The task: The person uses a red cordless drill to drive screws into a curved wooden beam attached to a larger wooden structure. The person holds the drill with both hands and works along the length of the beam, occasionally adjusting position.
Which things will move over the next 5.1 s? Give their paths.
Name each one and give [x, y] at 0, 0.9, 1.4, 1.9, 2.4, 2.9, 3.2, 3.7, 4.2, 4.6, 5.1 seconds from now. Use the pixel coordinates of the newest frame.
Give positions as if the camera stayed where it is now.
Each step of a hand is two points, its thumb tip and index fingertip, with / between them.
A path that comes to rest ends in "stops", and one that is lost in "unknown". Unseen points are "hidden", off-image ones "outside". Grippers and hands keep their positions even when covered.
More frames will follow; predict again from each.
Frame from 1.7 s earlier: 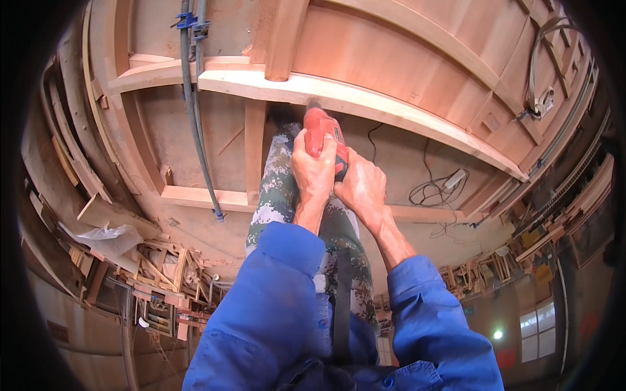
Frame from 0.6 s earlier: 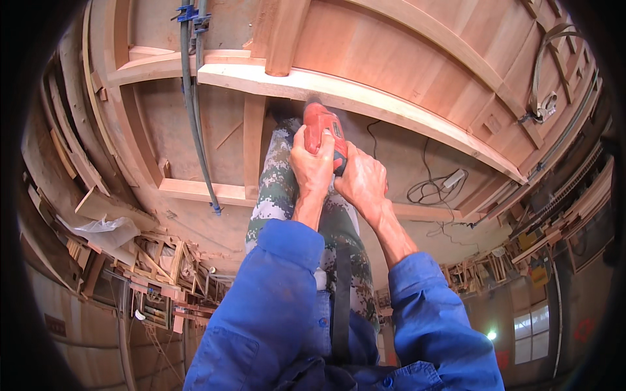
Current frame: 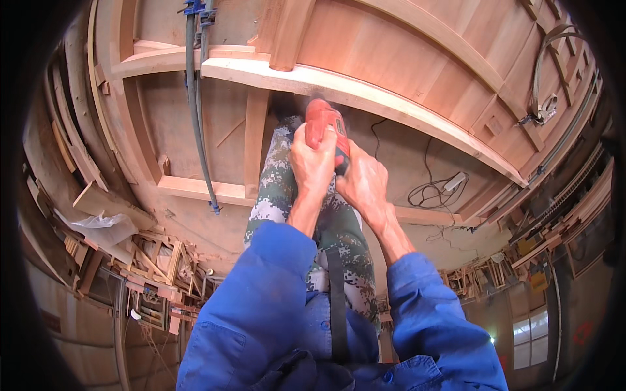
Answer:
red cordless drill: [328, 128] [328, 124] [327, 124] [327, 122] [327, 124] [327, 122] [328, 121] [329, 125] [328, 115] stops
left hand: [329, 127]/[318, 121] [328, 123]/[315, 117] [327, 121]/[314, 117] [328, 120]/[321, 118] [331, 121]/[321, 118] [328, 119]/[318, 116] [326, 117]/[317, 114] [328, 120]/[322, 118] [327, 116]/[317, 114] [325, 118]/[314, 116] [323, 112]/[316, 110]
right hand: [347, 172]/[347, 151] [342, 164]/[348, 149] [344, 162]/[350, 149] [349, 163]/[351, 147] [343, 161]/[346, 147] [349, 158]/[352, 145] [348, 157]/[352, 146] [352, 161]/[354, 147] [346, 157]/[351, 144] [346, 154]/[353, 141] [351, 149]/[353, 136]

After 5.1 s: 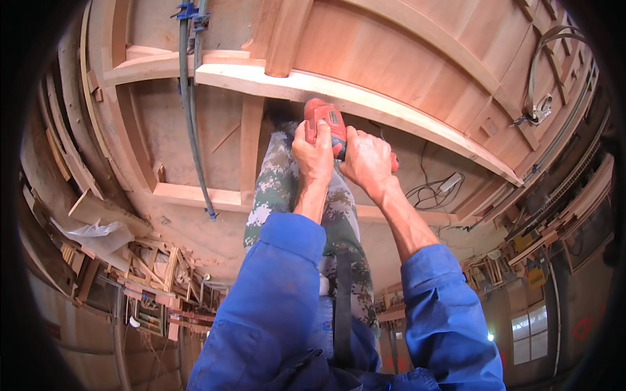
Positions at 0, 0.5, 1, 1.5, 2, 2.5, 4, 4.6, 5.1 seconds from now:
red cordless drill: [327, 125] [329, 140] [327, 127] [330, 126] [358, 221] [395, 249] [417, 187] [419, 182] [427, 177]
left hand: [320, 121]/[313, 119] [326, 137]/[319, 136] [324, 125]/[314, 123] [332, 123]/[321, 121] [360, 237]/[338, 211] [402, 240]/[400, 242] [424, 175]/[416, 182] [435, 200]/[415, 179] [444, 191]/[426, 177]
right hand: [349, 158]/[351, 145] [353, 177]/[355, 162] [347, 162]/[352, 150] [355, 160]/[355, 147] [378, 262]/[382, 228] [383, 280]/[399, 258] [404, 217]/[413, 201] [402, 214]/[414, 196] [418, 207]/[422, 193]

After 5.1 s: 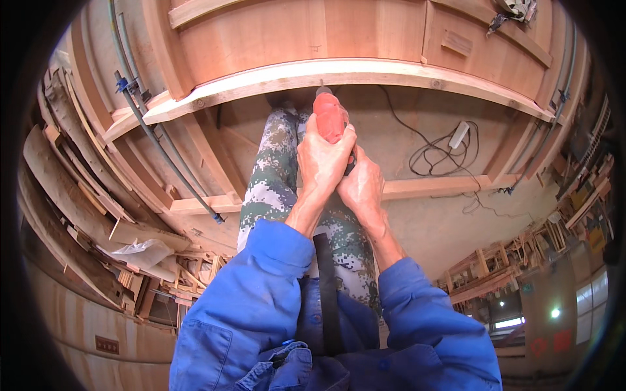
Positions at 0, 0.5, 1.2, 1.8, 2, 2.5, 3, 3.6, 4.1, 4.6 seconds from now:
left hand: [351, 129]/[329, 121] [350, 128]/[331, 123] [342, 123]/[322, 117] [350, 120]/[331, 116] [353, 123]/[326, 116] [341, 122]/[319, 117] [338, 117]/[321, 115] stops
right hand: [335, 161]/[347, 143] [337, 161]/[349, 140] [338, 160]/[347, 141] [342, 158]/[353, 135] [343, 158]/[357, 133] [347, 158]/[350, 136] [351, 159]/[353, 140] [350, 156]/[352, 139] stops

